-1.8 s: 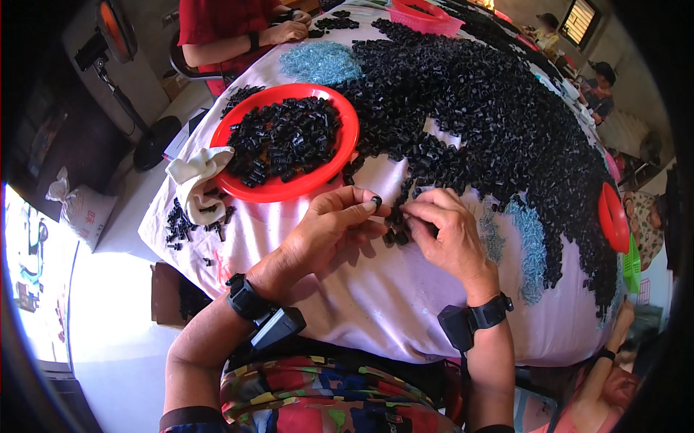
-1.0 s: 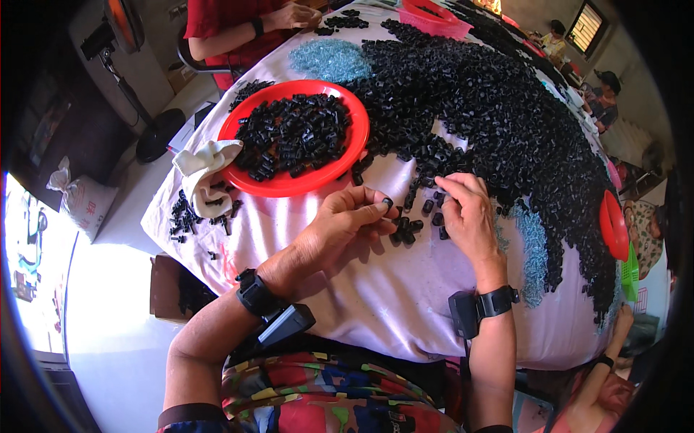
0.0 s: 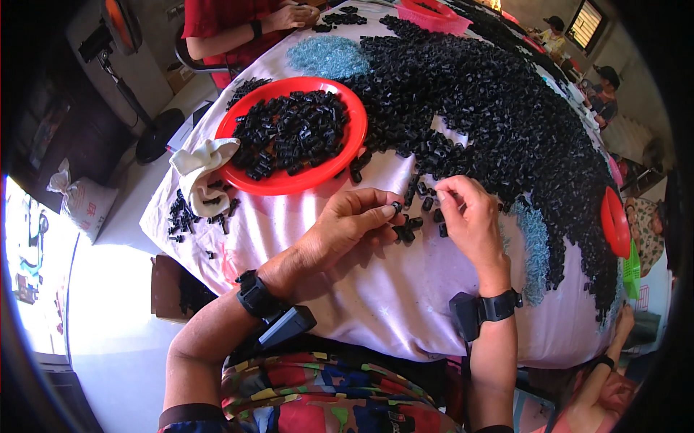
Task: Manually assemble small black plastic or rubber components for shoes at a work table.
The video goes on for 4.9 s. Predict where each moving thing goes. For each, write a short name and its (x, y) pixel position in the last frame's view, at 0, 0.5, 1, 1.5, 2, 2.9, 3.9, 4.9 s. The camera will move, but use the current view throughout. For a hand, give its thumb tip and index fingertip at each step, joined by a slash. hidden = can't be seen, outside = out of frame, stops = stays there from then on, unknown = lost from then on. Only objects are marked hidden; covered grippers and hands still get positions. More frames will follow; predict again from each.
black plastic barrel piece: (396, 206) (395, 207) (398, 210) (400, 214) (402, 215) (402, 223) (403, 214) (407, 216)
small black plastic plunger: (430, 193) (430, 194) (413, 201) (407, 213) (412, 210) hidden hidden hidden
left hand: (393, 206)/(399, 205) (391, 208)/(396, 208) (395, 213)/(400, 211) (397, 218)/(401, 215) (399, 218)/(404, 215) (401, 227)/(402, 225) (402, 220)/(405, 224) (397, 210)/(408, 227)
right hand: (443, 194)/(443, 190) (437, 200)/(432, 187) (423, 200)/(413, 194) (409, 217)/(403, 205) (418, 213)/(410, 199) (416, 224)/(415, 217) (410, 229)/(406, 207) (405, 226)/(404, 200)

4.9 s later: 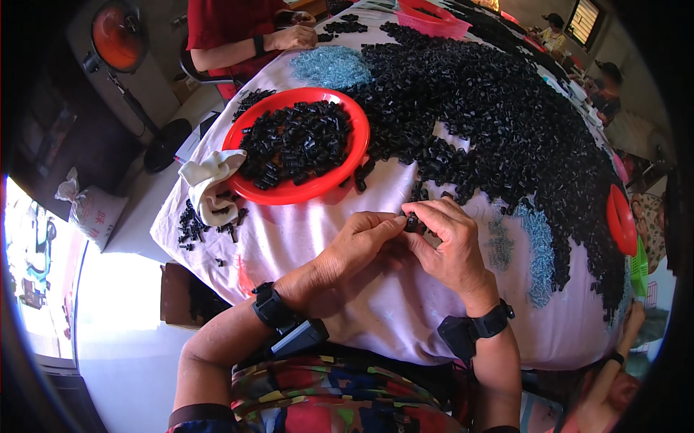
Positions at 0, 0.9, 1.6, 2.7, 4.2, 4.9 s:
left hand: (402, 217)/(413, 233) (410, 225)/(410, 230) (403, 219)/(413, 227) (387, 230)/(394, 213) (395, 234)/(400, 218) (402, 213)/(409, 214)
right hand: (409, 232)/(408, 207) (409, 237)/(406, 205) (412, 232)/(414, 198) (500, 210)/(503, 217) (444, 224)/(442, 218) (424, 229)/(424, 223)

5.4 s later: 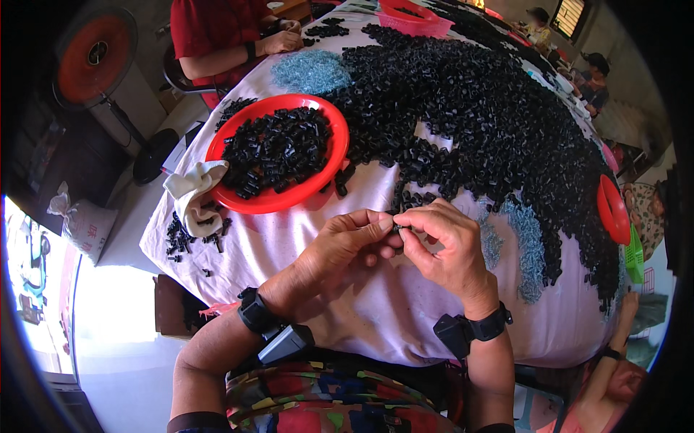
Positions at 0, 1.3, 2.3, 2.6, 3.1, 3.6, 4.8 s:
black plastic barrel piece: (395, 225) (367, 208) (391, 224) (394, 227) (392, 230) (393, 235) (386, 216)
small black plastic plunger: hidden (430, 208) (398, 222) (399, 223) (397, 227) hidden hidden
left hand: (387, 218)/(395, 227) (358, 202)/(368, 208) (381, 224)/(394, 222) (384, 229)/(394, 224) (390, 231)/(396, 227) (391, 241)/(391, 236) (387, 224)/(393, 231)
right hand: (407, 231)/(403, 220) (448, 209)/(442, 200) (404, 225)/(395, 213) (408, 225)/(397, 212) (406, 229)/(401, 220) (405, 236)/(405, 229) (394, 242)/(391, 216)

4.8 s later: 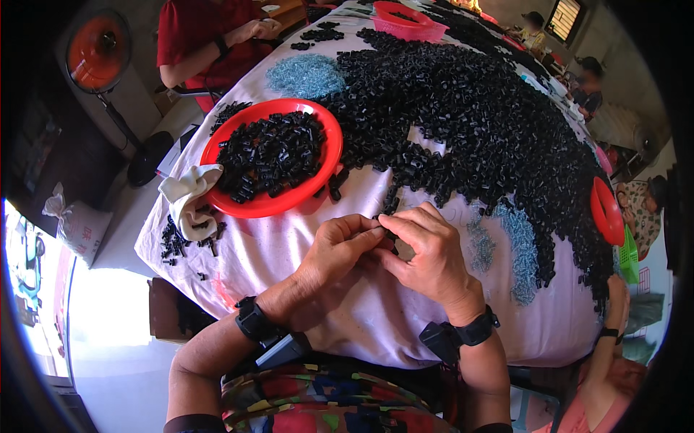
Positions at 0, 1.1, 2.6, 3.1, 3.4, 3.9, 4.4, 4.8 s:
black plastic barrel piece: (378, 220) (380, 221) (377, 221) (385, 229) (387, 226) (387, 232) stops
left hand: (380, 228)/(385, 234) (380, 218)/(391, 236) (375, 217)/(392, 238) (377, 227)/(395, 244) (380, 224)/(396, 240) (383, 235)/(393, 238) stops
right hand: (387, 245)/(383, 220) (381, 240)/(381, 210) (379, 240)/(378, 209) (384, 241)/(382, 217) (387, 238)/(384, 215) (398, 231)/(389, 220) stops

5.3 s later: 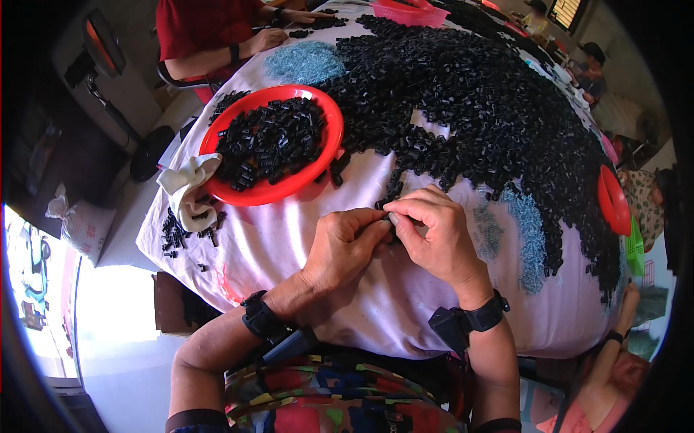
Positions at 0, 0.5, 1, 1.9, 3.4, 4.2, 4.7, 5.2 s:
left hand: (385, 224)/(389, 224) (387, 216)/(395, 217) (378, 206)/(392, 210) (387, 218)/(393, 212) (388, 212)/(392, 215) (386, 206)/(398, 223) (388, 213)/(399, 229) (384, 204)/(398, 225)
right hand: (397, 214)/(392, 207) (404, 205)/(396, 196) (406, 211)/(400, 197) (405, 213)/(402, 205) (393, 230)/(388, 202) (392, 224)/(391, 193) (394, 225)/(390, 202) (393, 219)/(392, 197)

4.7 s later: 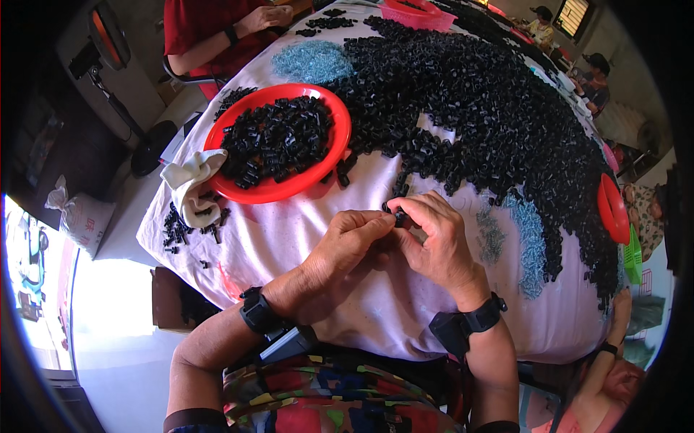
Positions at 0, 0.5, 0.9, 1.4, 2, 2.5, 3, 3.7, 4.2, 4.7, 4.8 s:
small black plastic plunger: hidden hidden hidden hidden hidden hidden hidden (449, 187) (439, 200) (438, 208) (438, 207)
left hand: (393, 215)/(404, 231) (389, 206)/(402, 227) (390, 208)/(407, 221) (397, 218)/(399, 220) (390, 206)/(402, 215) (387, 208)/(397, 219) (395, 211)/(401, 224) (363, 187)/(371, 177) (381, 234)/(392, 216) (390, 222)/(401, 202) (392, 222)/(403, 201)
right hand: (398, 227)/(395, 204) (397, 221)/(397, 199) (395, 224)/(394, 197) (398, 230)/(394, 196) (405, 221)/(404, 193) (402, 225)/(400, 195) (398, 229)/(408, 178) (455, 195)/(456, 186) (463, 198)/(461, 193) (444, 208)/(445, 203) (447, 207)/(449, 203)

